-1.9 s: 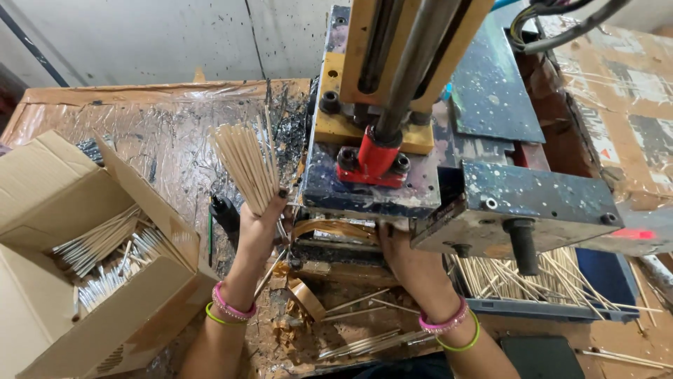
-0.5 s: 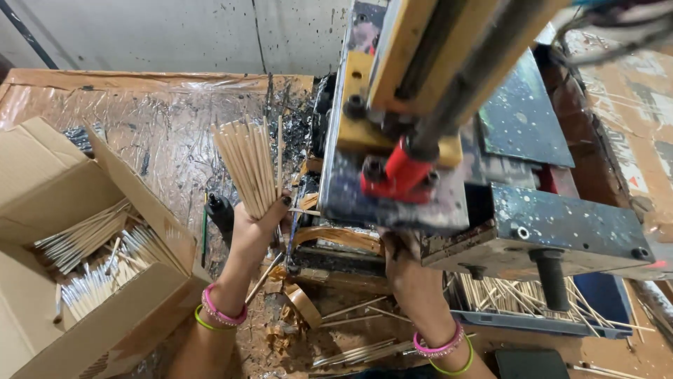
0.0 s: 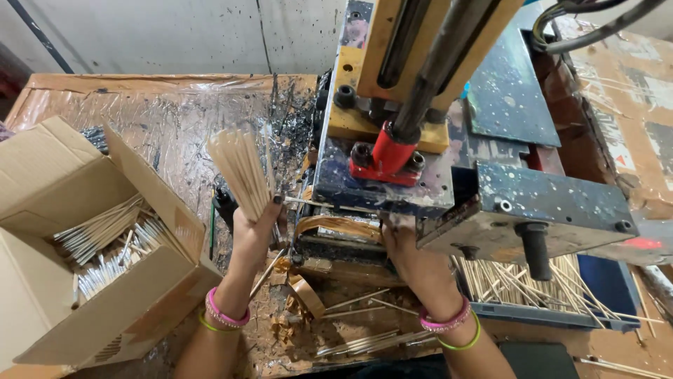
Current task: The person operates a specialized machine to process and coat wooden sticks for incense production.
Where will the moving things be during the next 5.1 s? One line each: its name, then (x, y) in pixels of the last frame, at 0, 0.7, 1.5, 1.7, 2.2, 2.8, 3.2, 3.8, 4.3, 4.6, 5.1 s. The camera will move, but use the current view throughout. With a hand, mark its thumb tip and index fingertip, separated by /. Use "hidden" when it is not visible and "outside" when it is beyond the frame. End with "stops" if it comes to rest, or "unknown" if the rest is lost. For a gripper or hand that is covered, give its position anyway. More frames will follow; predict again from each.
bundle of wooden sticks: (244, 177) (310, 320) (261, 162) (258, 164) (214, 219) (242, 212) (232, 203) (217, 188) (239, 176) stops
wooden stick: hidden (352, 302) (316, 207) (312, 206) (424, 249) hidden hidden hidden hidden hidden hidden
wooden stick: hidden hidden hidden hidden hidden (323, 267) (334, 246) (323, 217) (335, 213) (336, 213) hidden
left hand: (278, 207)/(281, 207) (304, 328)/(310, 308) (291, 193)/(297, 187) (288, 195)/(294, 191) (253, 243)/(258, 242) (270, 252)/(277, 245) (270, 230)/(276, 234) (265, 212)/(265, 205) (283, 200)/(283, 195) (282, 201)/(282, 192) (282, 197)/(281, 189)
right hand: (390, 225)/(401, 222) (397, 307)/(395, 282) (394, 241)/(394, 237) (390, 232)/(395, 227) (457, 282)/(458, 273) (385, 277)/(379, 264) (403, 261)/(396, 247) (387, 233)/(377, 222) (395, 249)/(383, 219) (392, 248)/(384, 218) (394, 239)/(389, 223)

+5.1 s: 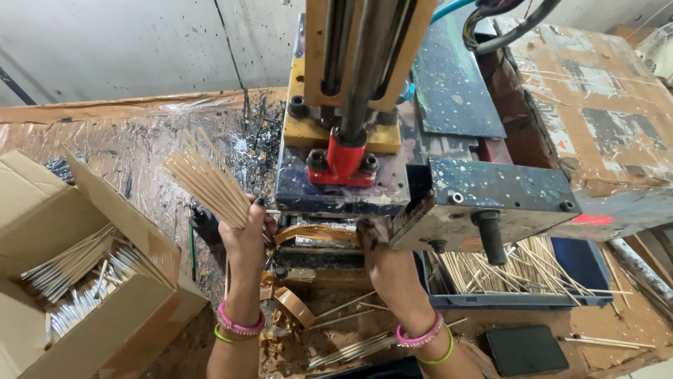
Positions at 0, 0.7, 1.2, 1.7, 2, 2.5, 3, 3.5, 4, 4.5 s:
bundle of wooden sticks: (212, 187) (142, 313) (222, 216) (239, 311) (197, 271) (182, 202) (220, 175) (219, 178) (210, 189) (230, 309)
wooden stick: hidden hidden (313, 256) (312, 288) (315, 277) (295, 229) (313, 212) (311, 213) (310, 214) hidden
left hand: (259, 205)/(258, 198) (244, 307)/(239, 295) (255, 245)/(260, 243) (245, 318)/(248, 311) (252, 285)/(251, 288) (242, 219)/(244, 217) (263, 200)/(264, 194) (262, 200)/(265, 194) (253, 212)/(254, 198) (254, 312)/(259, 311)
right hand: (370, 234)/(364, 219) (436, 281)/(443, 273) (367, 271)/(361, 262) (365, 287)/(360, 278) (374, 280)/(369, 269) (370, 247)/(340, 227) (367, 235)/(356, 212) (368, 234)/(360, 219) (376, 238)/(372, 224) (415, 302)/(425, 280)

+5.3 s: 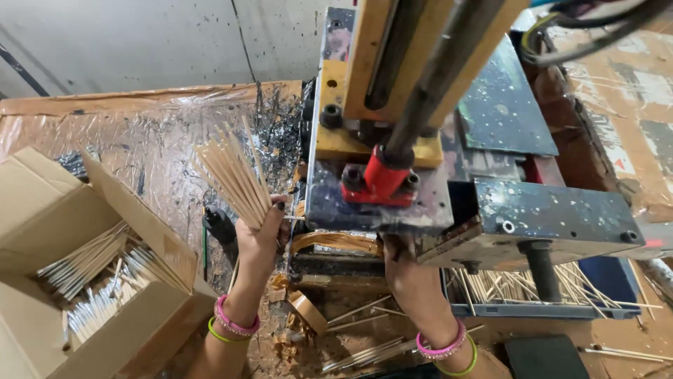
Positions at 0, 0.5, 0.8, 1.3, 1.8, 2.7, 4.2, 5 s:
bundle of wooden sticks: (238, 182) (228, 215) (171, 272) (222, 243) (236, 183) (191, 286) (238, 232) (241, 267)
wooden stick: (299, 218) (419, 276) (490, 309) hidden hidden hidden hidden hidden
wooden stick: hidden hidden hidden (329, 283) (323, 221) (496, 306) hidden hidden
left hand: (279, 209)/(285, 201) (264, 238)/(270, 231) (224, 297)/(228, 291) (263, 276)/(268, 269) (274, 213)/(276, 220) (242, 303)/(248, 301) (267, 263)/(270, 265) (278, 281)/(280, 276)
right hand: (388, 240)/(383, 224) (394, 255)/(397, 251) (484, 314)/(494, 302) (386, 300)/(384, 293) (379, 239)/(369, 224) (486, 305)/(490, 291) (387, 249)/(396, 253) (385, 297)/(384, 292)

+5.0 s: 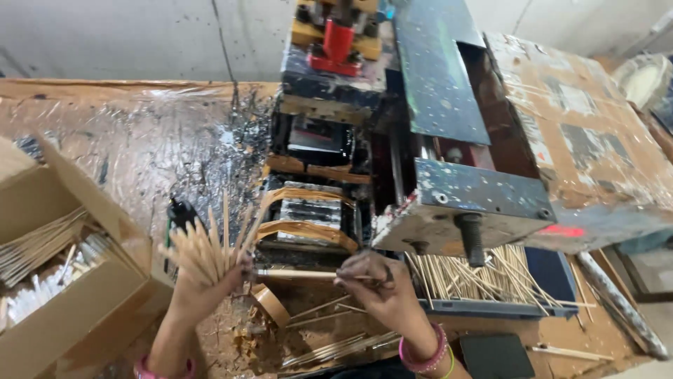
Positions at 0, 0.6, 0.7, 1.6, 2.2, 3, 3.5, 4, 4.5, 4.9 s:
bundle of wooden sticks: (205, 253) (211, 166) (209, 169) (273, 298) (206, 163) (138, 242) (237, 234) (217, 162) (223, 175) (158, 307)
wooden stick: (303, 274) (266, 204) (263, 204) hidden hidden hidden hidden hidden hidden hidden
wooden stick: hidden hidden hidden (337, 295) (294, 205) hidden hidden hidden hidden hidden
wooden stick: hidden hidden hidden hidden hidden hidden (319, 271) (300, 207) (295, 198) (429, 274)
left hand: (242, 268)/(244, 264) (248, 196)/(255, 187) (247, 196)/(254, 189) (274, 306)/(280, 297) (244, 190)/(252, 185) (190, 251)/(190, 254) (259, 267)/(266, 262) (251, 193)/(258, 188) (248, 206)/(251, 216) (186, 336)/(185, 334)
right hand: (344, 282)/(343, 276) (356, 238)/(349, 224) (351, 233)/(351, 224) (363, 295)/(364, 281) (352, 232)/(340, 214) (418, 276)/(423, 269) (368, 279)/(365, 271) (350, 235)/(343, 217) (346, 214)/(356, 210) (423, 278)/(429, 269)

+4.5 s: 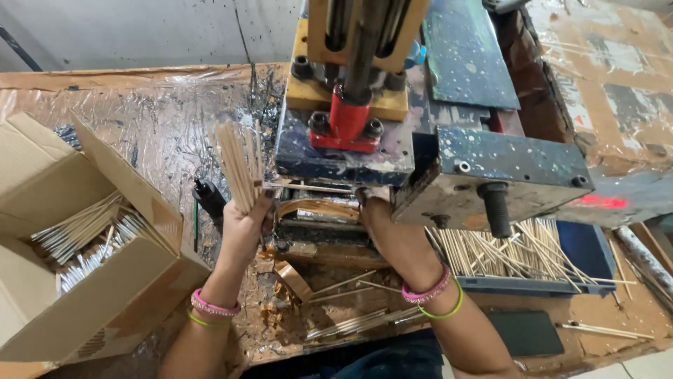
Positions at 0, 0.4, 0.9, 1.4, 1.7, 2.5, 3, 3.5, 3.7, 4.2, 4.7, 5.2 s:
bundle of wooden sticks: (240, 168) (189, 295) (247, 229) (227, 154) (226, 154) (309, 286) (225, 156) (224, 159) (205, 189) (303, 300) (221, 153) (232, 163)
wooden stick: (313, 188) (455, 262) hidden hidden hidden hidden hidden hidden hidden hidden hidden hidden
wooden stick: hidden hidden (329, 261) (317, 196) hidden hidden hidden hidden hidden hidden hidden hidden
wooden stick: hidden hidden hidden hidden hidden (363, 280) (312, 195) (312, 213) (312, 221) hidden hidden hidden
wooden stick: hidden hidden hidden hidden hidden hidden hidden hidden hidden (346, 281) (304, 193) hidden
left hand: (266, 198)/(270, 208) (218, 322)/(216, 320) (273, 254)/(281, 243) (265, 181)/(275, 175) (263, 179)/(272, 180) (297, 293)/(304, 278) (265, 182)/(274, 179) (258, 182)/(271, 178) (241, 198)/(251, 186) (287, 307)/(288, 297) (256, 185)/(256, 198) (265, 189)/(265, 201)
right hand: (366, 204)/(377, 199) (448, 266)/(454, 256) (375, 267)/(373, 258) (375, 223)/(362, 201) (375, 212)/(379, 201) (383, 285)/(381, 263) (370, 220)/(354, 194) (371, 211)/(379, 203) (379, 235)/(380, 218) (389, 283)/(392, 261) (367, 216)/(344, 195) (365, 219)/(373, 217)

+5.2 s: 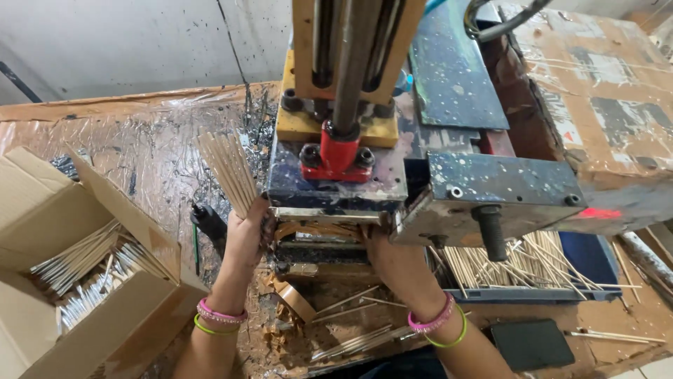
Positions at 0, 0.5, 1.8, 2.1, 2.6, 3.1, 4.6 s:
bundle of wooden sticks: (231, 176) (174, 332) (219, 175) (209, 205) (282, 303) (214, 169) (286, 262)
wooden stick: hidden hidden hidden hidden (327, 292) (297, 208) hidden
left hand: (264, 200)/(265, 213) (213, 315)/(218, 308) (261, 197)/(263, 208) (243, 215)/(250, 212) (285, 309)/(289, 299) (249, 198)/(259, 193) (299, 278)/(308, 278)
right hand: (365, 229)/(373, 227) (456, 280)/(462, 268) (362, 222)/(372, 214) (367, 233)/(370, 226) (401, 300)/(406, 273) (372, 234)/(342, 209) (394, 289)/(389, 279)

